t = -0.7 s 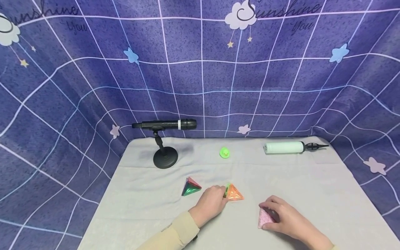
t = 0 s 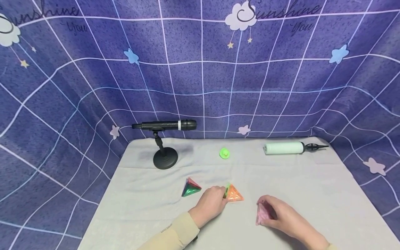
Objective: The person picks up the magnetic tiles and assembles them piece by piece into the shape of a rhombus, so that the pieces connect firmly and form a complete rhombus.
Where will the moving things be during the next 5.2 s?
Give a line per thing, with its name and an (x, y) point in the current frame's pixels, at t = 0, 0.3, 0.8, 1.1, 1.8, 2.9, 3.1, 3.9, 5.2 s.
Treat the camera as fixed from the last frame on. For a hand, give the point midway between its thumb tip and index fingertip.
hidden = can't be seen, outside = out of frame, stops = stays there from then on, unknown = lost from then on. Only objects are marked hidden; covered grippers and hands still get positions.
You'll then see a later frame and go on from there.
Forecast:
pink triangular magnetic tile: (262, 215) (261, 211) (260, 205) (258, 200) (251, 195) (242, 190) (240, 190) stops
right hand: (255, 213) (253, 208) (253, 201) (252, 200) (248, 196) (237, 190) (236, 189) (232, 192) (231, 192)

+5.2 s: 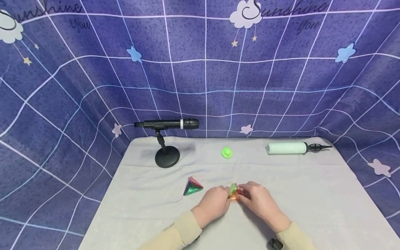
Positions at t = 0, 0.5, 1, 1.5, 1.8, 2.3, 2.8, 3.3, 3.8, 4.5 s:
pink triangular magnetic tile: (241, 192) (240, 194) (239, 193) (239, 193) (239, 193) (239, 195) (237, 197) (234, 198) (230, 197) (227, 197)
orange triangular magnetic tile: (236, 197) (236, 197) (236, 197) (236, 196) (236, 196) (235, 197) (233, 197) (230, 196) (226, 195) (224, 195)
green, red and purple magnetic tile pyramid: (193, 186) (193, 186) (193, 186) (192, 186) (192, 187) (194, 189) (198, 190) (203, 192) (206, 192) (211, 194)
left hand: (223, 197) (203, 181) (185, 173) (186, 178) (186, 181) (187, 183) (189, 185) (194, 188) (199, 190) (204, 192)
right hand: (233, 192) (238, 185) (235, 182) (231, 186) (232, 187) (236, 189) (235, 193) (232, 194) (228, 193) (225, 194)

